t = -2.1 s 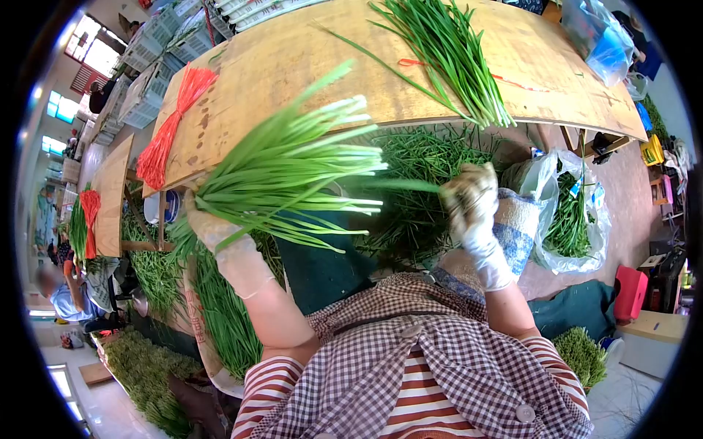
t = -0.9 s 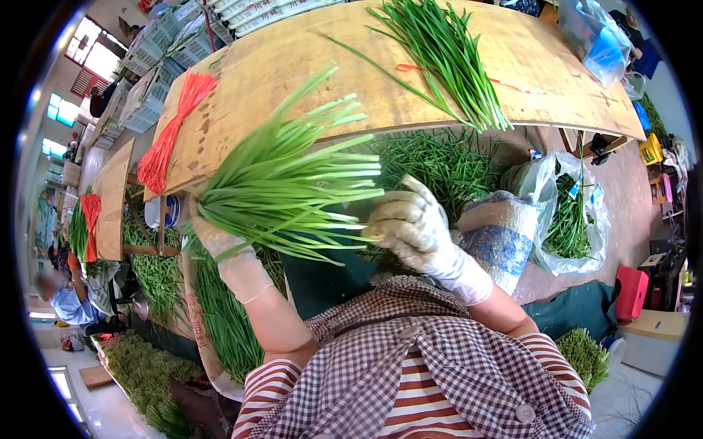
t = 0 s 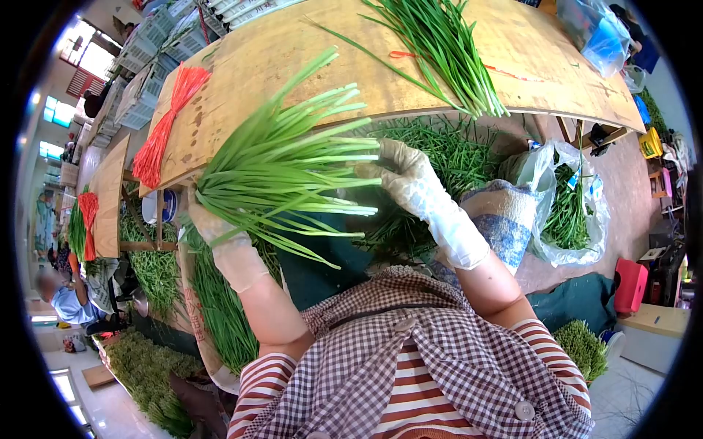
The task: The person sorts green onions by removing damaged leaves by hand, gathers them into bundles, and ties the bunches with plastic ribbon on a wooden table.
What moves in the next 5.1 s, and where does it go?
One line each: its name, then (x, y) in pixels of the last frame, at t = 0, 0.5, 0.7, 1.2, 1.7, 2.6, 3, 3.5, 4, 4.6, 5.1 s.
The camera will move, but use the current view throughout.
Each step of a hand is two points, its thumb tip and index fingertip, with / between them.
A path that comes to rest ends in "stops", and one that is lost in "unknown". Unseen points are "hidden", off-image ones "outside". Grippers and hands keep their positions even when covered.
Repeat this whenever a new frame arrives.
bunch of green onions: (275, 170) (257, 173) (272, 182) (289, 177) (290, 179) (266, 175) (268, 157) outside (262, 90) (260, 104) (261, 109)
left hand: (192, 184)/(207, 165) (175, 189)/(184, 172) (176, 186)/(184, 187) (198, 177)/(206, 173) (197, 173)/(204, 175) (204, 110)/(216, 108) (208, 117)/(220, 112) (214, 120)/(194, 112) (281, 137)/(297, 139) (267, 143)/(305, 126) (290, 140)/(316, 131)
right hand: (358, 168)/(356, 153) (426, 177)/(421, 171) (410, 167)/(404, 149) (359, 165)/(360, 148) (398, 161)/(398, 153) (351, 251)/(309, 209) (350, 240)/(342, 206) (588, 40)/(566, 6) (285, 152)/(284, 156) (323, 160)/(330, 153) (318, 165)/(335, 152)

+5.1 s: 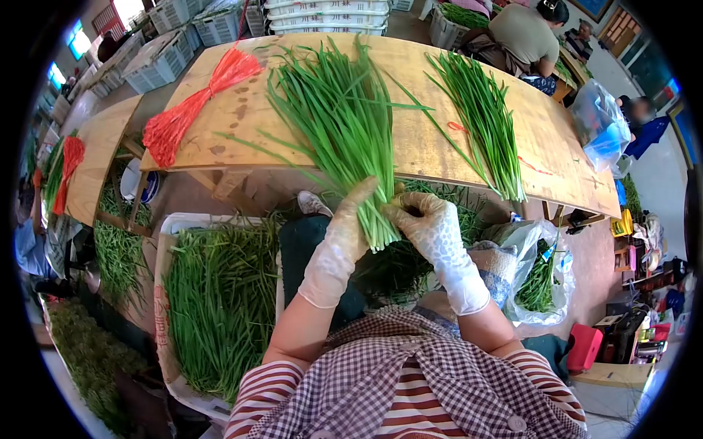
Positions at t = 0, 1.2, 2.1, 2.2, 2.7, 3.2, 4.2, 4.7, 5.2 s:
bunch of green onions: (344, 137) (341, 145) (348, 141) (351, 140) (350, 140) (354, 144) (359, 147) (357, 138) (329, 157)
left hand: (373, 181)/(387, 177) (374, 220)/(383, 201) (349, 206)/(368, 184) (351, 206)/(368, 187) (377, 189)/(386, 185) (381, 193)/(386, 191) (395, 197)/(393, 189) (402, 194)/(409, 187) (359, 247)/(364, 229)
right hand: (389, 212)/(399, 203) (396, 48)/(399, 52) (398, 213)/(401, 197) (404, 211)/(407, 196) (398, 228)/(407, 220) (398, 190)/(402, 194) (407, 207)/(408, 201) (406, 236)/(417, 216) (374, 277)/(370, 247)

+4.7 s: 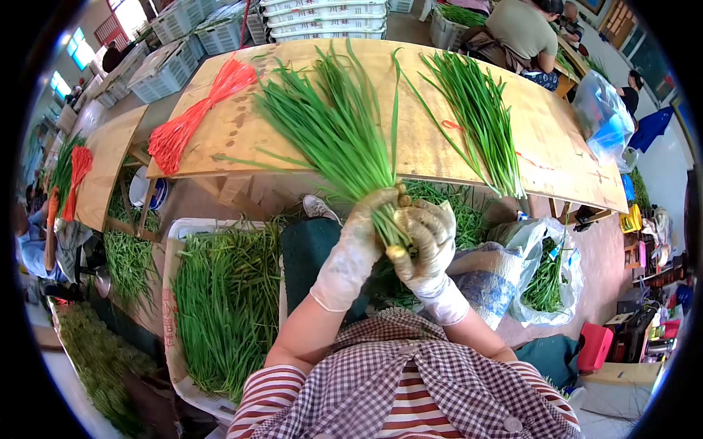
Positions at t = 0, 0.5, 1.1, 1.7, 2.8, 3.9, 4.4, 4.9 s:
bunch of green onions: (343, 140) (321, 160) (325, 277) (345, 274) (370, 286) (455, 257) (566, 109) (498, 121)
left hand: (391, 193)/(399, 186) (352, 247)/(357, 230) (301, 375)/(303, 361) (311, 371)/(315, 359) (304, 351)/(306, 333) (388, 263)/(409, 236) (491, 232)/(495, 194) (479, 157)/(465, 143)
right hand: (393, 234)/(402, 214) (364, 276)/(357, 246) (486, 218)/(483, 214) (506, 255)/(504, 247) (447, 238)/(441, 235) (420, 318)/(417, 270) (545, 148)/(549, 150) (535, 142)/(531, 140)

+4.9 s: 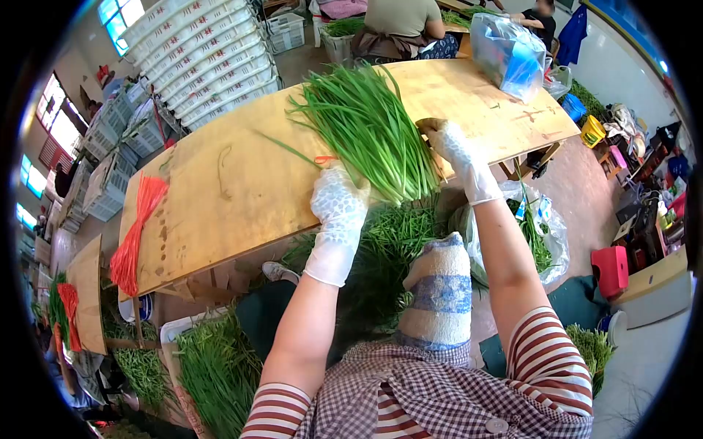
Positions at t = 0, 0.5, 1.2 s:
left hand: (359, 179)/(339, 174) (329, 174)/(311, 173) (391, 141)/(378, 135)

